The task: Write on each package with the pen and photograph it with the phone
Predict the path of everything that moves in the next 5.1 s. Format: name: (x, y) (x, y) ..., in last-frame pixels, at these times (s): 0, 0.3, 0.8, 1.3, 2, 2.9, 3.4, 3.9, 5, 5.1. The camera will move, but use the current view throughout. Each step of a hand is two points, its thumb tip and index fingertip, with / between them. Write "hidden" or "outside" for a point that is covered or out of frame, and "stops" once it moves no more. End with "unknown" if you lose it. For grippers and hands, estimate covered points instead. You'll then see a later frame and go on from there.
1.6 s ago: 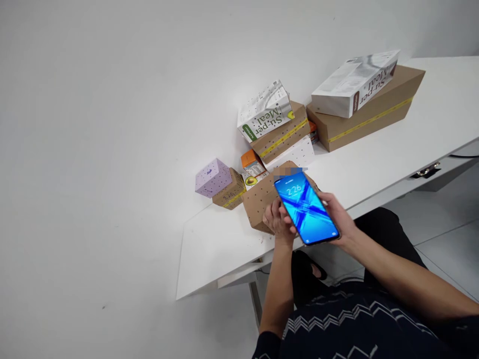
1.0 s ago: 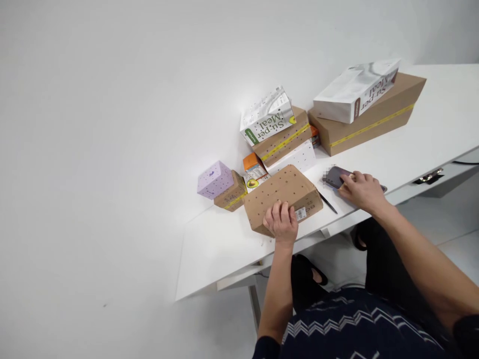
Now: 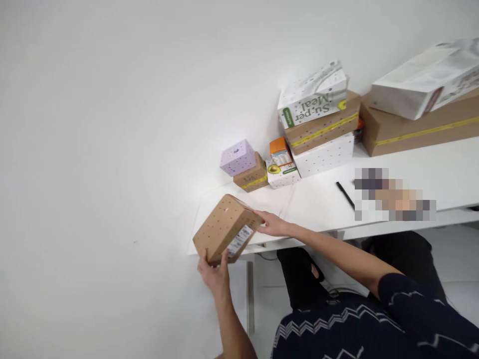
brown cardboard box with shipping labels: (227, 229) (199, 215) (197, 209) (196, 202) stops
small purple dotted box: (238, 158) (238, 158) (238, 158) (238, 159) hidden (307, 207) (303, 203) (307, 205) (313, 200) (315, 201)
left hand: (224, 251)/(203, 249) (204, 223)/(187, 227) unknown
right hand: (257, 232)/(250, 216) (288, 230)/(281, 222) (307, 220)/(301, 220) (310, 223)/(303, 223) (312, 223)/(305, 222) (329, 212)/(324, 208) (321, 216)/(318, 204) (325, 211)/(319, 203) (333, 217)/(332, 207) (335, 212)/(334, 208)

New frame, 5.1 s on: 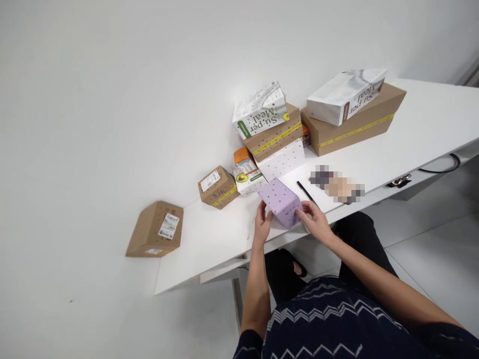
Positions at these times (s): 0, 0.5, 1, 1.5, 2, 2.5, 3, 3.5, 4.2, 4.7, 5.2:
small purple dotted box: (281, 202) (277, 210) (280, 209) (278, 205) (291, 198) stops
black pen: (308, 194) (308, 194) (302, 192) (293, 195) (319, 177) (316, 159) (290, 171) (289, 172) (287, 173) (299, 165) (304, 187)
left hand: (273, 210)/(265, 199) (268, 213)/(261, 208) (259, 218)/(265, 217) (265, 215)/(261, 206) (297, 213)/(291, 202) (301, 212)/(296, 201) (298, 204)/(299, 199) stops
right hand: (297, 209)/(297, 205) (292, 198)/(286, 201) (305, 197)/(306, 196) (296, 199)/(297, 202) (318, 183)/(321, 184) (306, 161)/(301, 167) (277, 178)/(277, 180) (276, 180)/(277, 183) (275, 180)/(277, 185) (284, 171)/(284, 177) (304, 192)/(308, 191)

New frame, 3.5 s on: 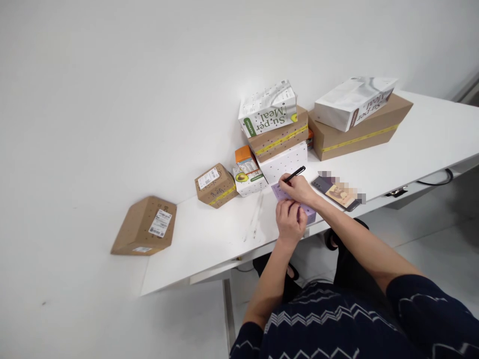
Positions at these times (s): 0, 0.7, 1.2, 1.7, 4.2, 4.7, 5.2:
smartphone with patterned case: (337, 192) (337, 192) (337, 192) (337, 192) (285, 205) (285, 205) (320, 187)
black pen: (293, 176) (292, 176) (305, 170) (306, 192) stops
right hand: (280, 182)/(281, 186) (279, 183)/(281, 188) (289, 174)/(288, 181) (306, 197)/(309, 196) (295, 193)/(272, 194) (293, 193)/(272, 193) (328, 176)/(305, 179)

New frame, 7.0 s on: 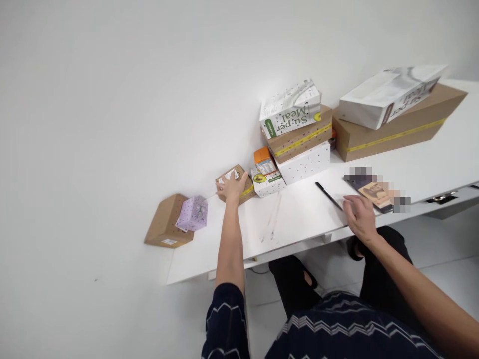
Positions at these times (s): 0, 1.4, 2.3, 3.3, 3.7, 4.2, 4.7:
small cardboard box with yellow tape: (235, 185) (240, 200) (291, 210) (299, 201) (297, 199) (297, 201) (302, 204)
left hand: (245, 175)/(231, 174) (227, 222)/(231, 218) (278, 227)/(270, 217) (292, 228)/(274, 211) (293, 221)/(285, 207) (292, 223)/(285, 208) (286, 234)/(284, 232)
right hand: (345, 203)/(341, 198) (269, 218)/(266, 219) (311, 219)/(311, 210) (319, 216)/(321, 195) (319, 213)/(310, 196) (321, 216)/(312, 199) (326, 222)/(331, 223)

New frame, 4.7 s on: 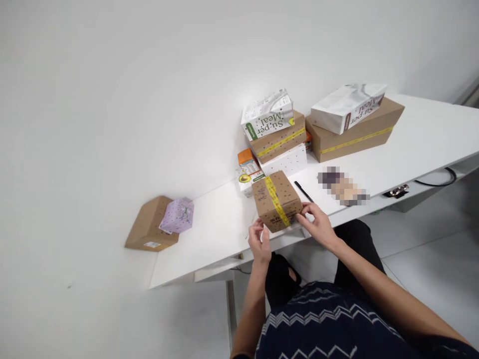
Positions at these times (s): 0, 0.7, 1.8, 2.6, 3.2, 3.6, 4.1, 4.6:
black pen: (305, 193) (305, 193) (303, 157) (292, 169) (290, 170) (291, 170) (299, 180) (298, 190)
left hand: (264, 228)/(264, 228) (280, 217)/(280, 208) (289, 199)/(289, 194) (288, 200)/(284, 189) stops
right hand: (298, 215)/(303, 217) (291, 217)/(288, 207) (287, 168)/(289, 168) (279, 176)/(280, 182) (277, 176)/(279, 183) (278, 176)/(280, 182) (298, 189)/(300, 191) (314, 195)/(313, 192)

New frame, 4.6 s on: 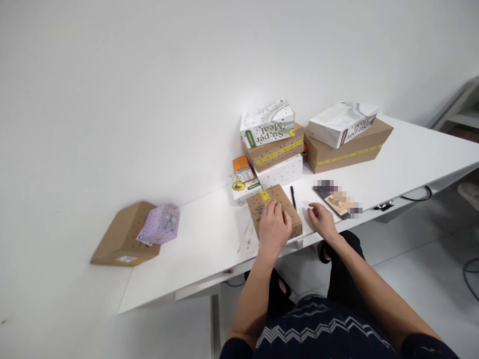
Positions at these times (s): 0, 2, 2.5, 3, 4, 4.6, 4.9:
smartphone with patterned case: (336, 200) (277, 224) (277, 222) (290, 214) (329, 198) stops
small cardboard box with yellow tape: (274, 212) hidden hidden hidden (176, 223) (180, 211) (180, 211)
right hand: (311, 207)/(309, 204) (288, 210)/(262, 213) (287, 208)/(261, 210) (300, 201)/(277, 201) (307, 206)/(307, 203) (306, 210)/(303, 211) (307, 210)/(305, 212)

